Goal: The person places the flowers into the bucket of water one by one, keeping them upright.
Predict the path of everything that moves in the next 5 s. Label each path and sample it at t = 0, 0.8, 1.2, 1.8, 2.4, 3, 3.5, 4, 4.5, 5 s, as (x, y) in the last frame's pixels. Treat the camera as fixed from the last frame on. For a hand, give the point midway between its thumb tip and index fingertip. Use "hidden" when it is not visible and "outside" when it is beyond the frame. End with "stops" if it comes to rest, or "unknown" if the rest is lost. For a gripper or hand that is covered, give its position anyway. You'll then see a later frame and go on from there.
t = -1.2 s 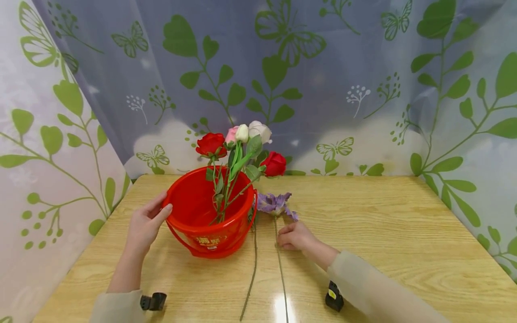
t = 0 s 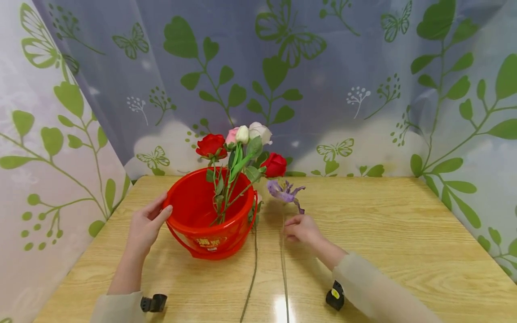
purple iris flower: (284, 218) (306, 175) (307, 147) (298, 106) (236, 141) (215, 165) (205, 171) (190, 175) stops
right hand: (282, 225) (298, 188) (297, 162) (281, 126) (234, 159) (217, 180) (214, 182) (222, 188) (243, 197) (261, 208)

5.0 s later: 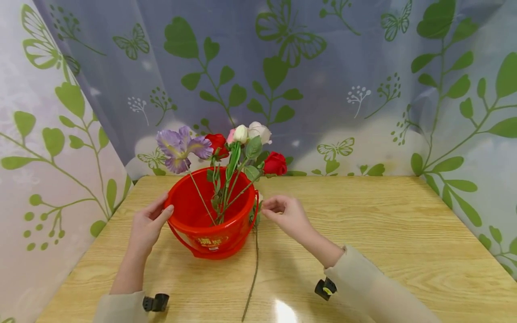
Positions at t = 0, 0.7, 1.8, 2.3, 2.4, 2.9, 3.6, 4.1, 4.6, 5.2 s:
peach rose with long stem: (257, 244) (257, 244) (256, 244) (256, 243) (257, 242) (265, 235) (295, 209) (302, 192) (296, 163) (253, 165)
right hand: (262, 207) (262, 232) (255, 235) (255, 235) (256, 235) (265, 224) (294, 201) (302, 183) (298, 155) (254, 158)

